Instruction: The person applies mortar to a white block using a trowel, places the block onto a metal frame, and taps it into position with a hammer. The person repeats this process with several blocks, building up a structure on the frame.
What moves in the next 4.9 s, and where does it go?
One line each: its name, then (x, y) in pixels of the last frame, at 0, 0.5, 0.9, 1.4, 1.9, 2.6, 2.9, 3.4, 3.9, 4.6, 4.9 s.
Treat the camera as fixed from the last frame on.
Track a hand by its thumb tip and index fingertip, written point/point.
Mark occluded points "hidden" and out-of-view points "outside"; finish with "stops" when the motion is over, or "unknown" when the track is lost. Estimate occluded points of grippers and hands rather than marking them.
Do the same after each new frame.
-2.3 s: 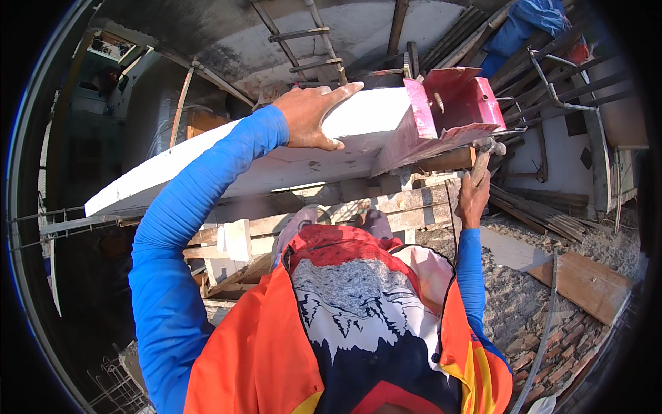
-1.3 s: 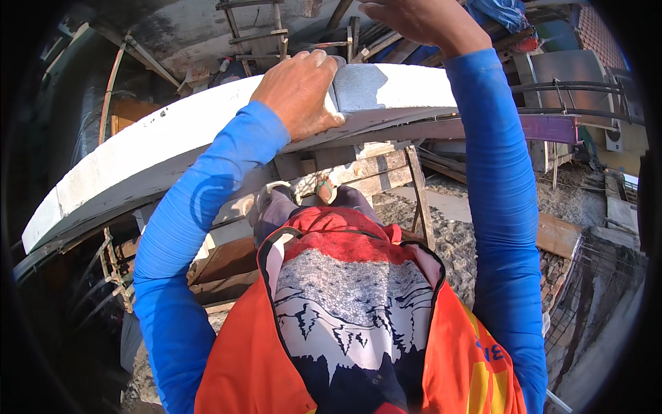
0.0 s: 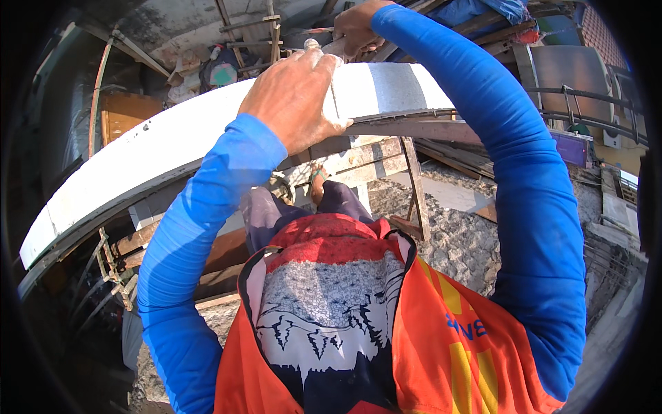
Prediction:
hammer with wooden handle: (329, 50) (330, 26) outside outside outside (430, 61) (430, 59) (426, 61) (439, 61) (494, 64) (433, 100)
left hand: (338, 111)/(329, 61) (353, 164)/(363, 115) (361, 153)/(374, 137) (343, 145)/(351, 133) (352, 139)/(358, 111) (359, 135)/(364, 113) (362, 125)/(363, 106) (351, 130)/(360, 106) (348, 134)/(361, 94) (345, 120)/(338, 60) (344, 113)/(337, 55)
right hand: (351, 53)/(352, 44) (341, 20)/(338, 16) outside outside outside (449, 61)/(444, 59) (447, 59)/(443, 58) (445, 59)/(439, 55) outside (477, 110)/(501, 76) (429, 139)/(451, 109)

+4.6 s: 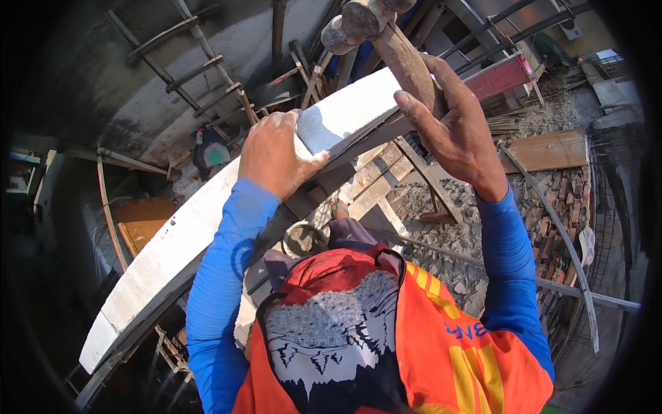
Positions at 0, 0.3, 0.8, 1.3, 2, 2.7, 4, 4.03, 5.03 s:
hammer with wooden handle: (395, 52) (376, 105) (369, 105) (361, 106) (457, 171) (444, 150) (426, 103) (424, 102) (450, 82)
left hand: (322, 156)/(293, 112) (318, 151)/(290, 108) (318, 151)/(288, 109) (311, 153)/(283, 109) (332, 132)/(320, 73) (443, 179)/(436, 153) (294, 149)/(269, 103) (292, 149)/(269, 102) (298, 143)/(279, 102)
right hand: (401, 98)/(409, 56) (389, 138)/(395, 103) (386, 133)/(390, 100) (378, 138)/(384, 104) (458, 191)/(455, 177) (474, 159)/(458, 150) (448, 100)/(443, 101) (445, 99)/(440, 100) (472, 79)/(465, 78)

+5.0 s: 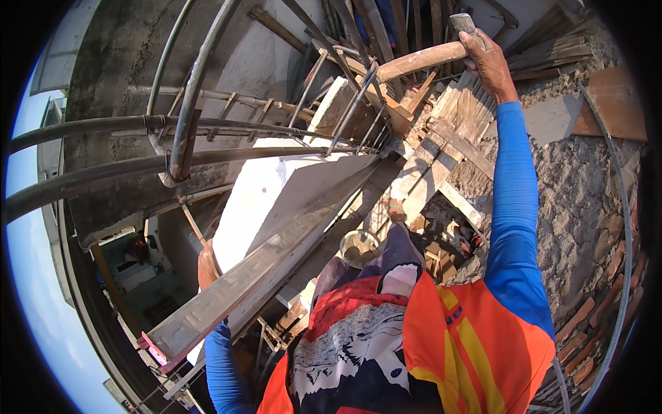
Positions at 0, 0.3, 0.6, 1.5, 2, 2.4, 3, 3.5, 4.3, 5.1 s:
hammer with wooden handle: (432, 56) (377, 76) (372, 82) (350, 99) (351, 99) (392, 48) (543, 119) (430, 257) (259, 323) (205, 283)
left hand: (234, 263)/(208, 240) (238, 268)/(209, 243) (241, 269)/(207, 243) (241, 268)/(209, 243) (236, 264)/(210, 239) (232, 274)/(205, 250) (241, 280)/(209, 253) (243, 280)/(212, 256) (280, 328)/(277, 311) (239, 304)/(235, 270)
right hand: (464, 37)/(460, 33) (389, 49)/(385, 40) (386, 53)/(377, 39) (371, 60)/(363, 45) (373, 55)/(363, 44) outside (572, 115)/(566, 96) (405, 258)/(418, 236) (239, 339)/(226, 317) (197, 305)/(192, 288)

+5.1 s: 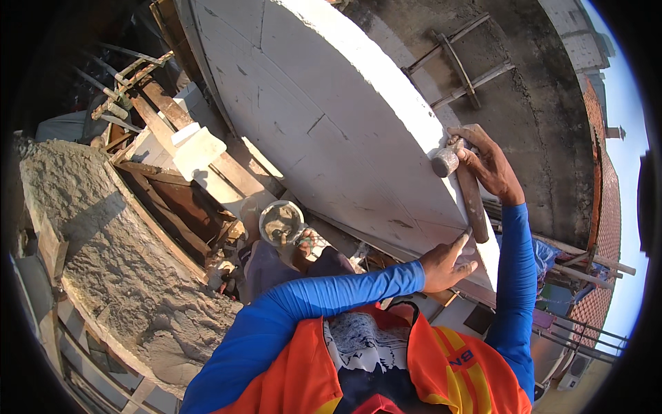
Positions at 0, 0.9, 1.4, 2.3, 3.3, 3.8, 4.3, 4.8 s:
small white mortar bucket: (281, 224) (298, 227) (274, 214) (161, 126) (138, 163) (144, 98) (158, 50) (155, 66)
masonry trowel: (293, 233) (293, 233) (305, 223) (222, 131) outside outside (219, 90) outside
left hand: (472, 265)/(465, 236) (284, 227)/(279, 221) (254, 229)/(245, 225) (134, 154)/(127, 142) (119, 185)/(116, 185) (119, 115)/(113, 109) (131, 61)/(129, 42) (125, 77)/(127, 64)
right hand: (457, 153)/(453, 133) (364, 222)/(358, 207) (293, 228)/(300, 212) (206, 124)/(213, 131) outside outside (176, 50)/(188, 58) outside

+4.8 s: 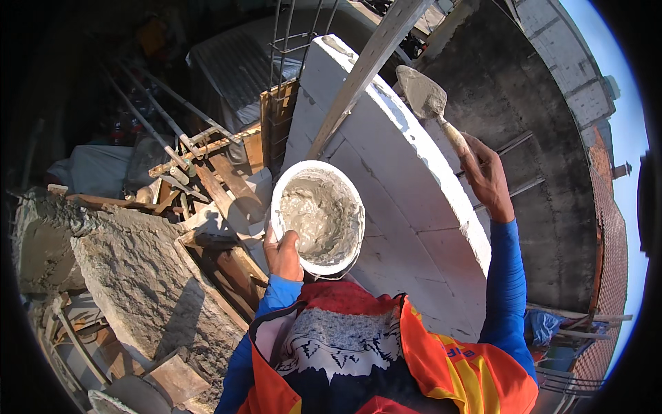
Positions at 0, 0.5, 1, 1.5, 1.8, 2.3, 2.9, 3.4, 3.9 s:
small white mortar bucket: (318, 218) (311, 231) (357, 240) (351, 245) (333, 251) (307, 251) (315, 245) (327, 250) (325, 272)
masonry trowel: (432, 109) (424, 116) (355, 249) (429, 202) (438, 136) (369, 40) (415, 103) (452, 152) (347, 280)
left hand: (296, 234)/(286, 209) (294, 245)/(284, 221) (342, 250)/(343, 216) (319, 254)/(314, 228) (305, 261)/(297, 236) (285, 265)/(277, 243) (293, 256)/(286, 234) (304, 259)/(297, 240) (315, 282)/(308, 279)
right hand: (458, 150)/(457, 139) (453, 153)/(457, 131) (389, 268)/(381, 265) (479, 249)/(461, 244) (475, 171)/(473, 158) (393, 70)/(393, 55) (452, 139)/(448, 114) (475, 209)/(477, 185) (358, 288)/(359, 282)

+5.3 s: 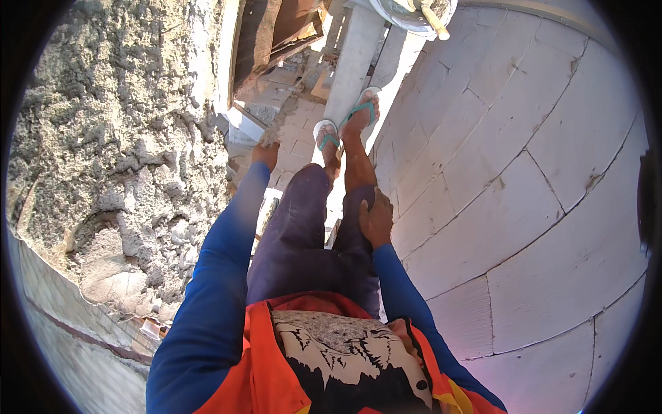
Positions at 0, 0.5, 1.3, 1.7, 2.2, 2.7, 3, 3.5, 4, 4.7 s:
stained white cut block: hidden hidden hidden (271, 97) (277, 117) (270, 139) (280, 153) (313, 239) (426, 343) hidden
left hand: (279, 141)/(272, 134) (284, 140)/(278, 145) (288, 133)/(274, 132) (289, 132)/(265, 122) (290, 133)/(265, 116) (266, 153)/(244, 144) (246, 187)/(247, 162) (213, 225)/(239, 158) (279, 378)/(327, 281) unknown
right hand: (365, 203)/(378, 188) (353, 211)/(368, 199) (354, 216)/(368, 206) (358, 218)/(372, 207) (367, 221)/(380, 209) (358, 214)/(371, 202) (323, 198)/(347, 181) (301, 364)/(410, 345) outside/(550, 376) unknown

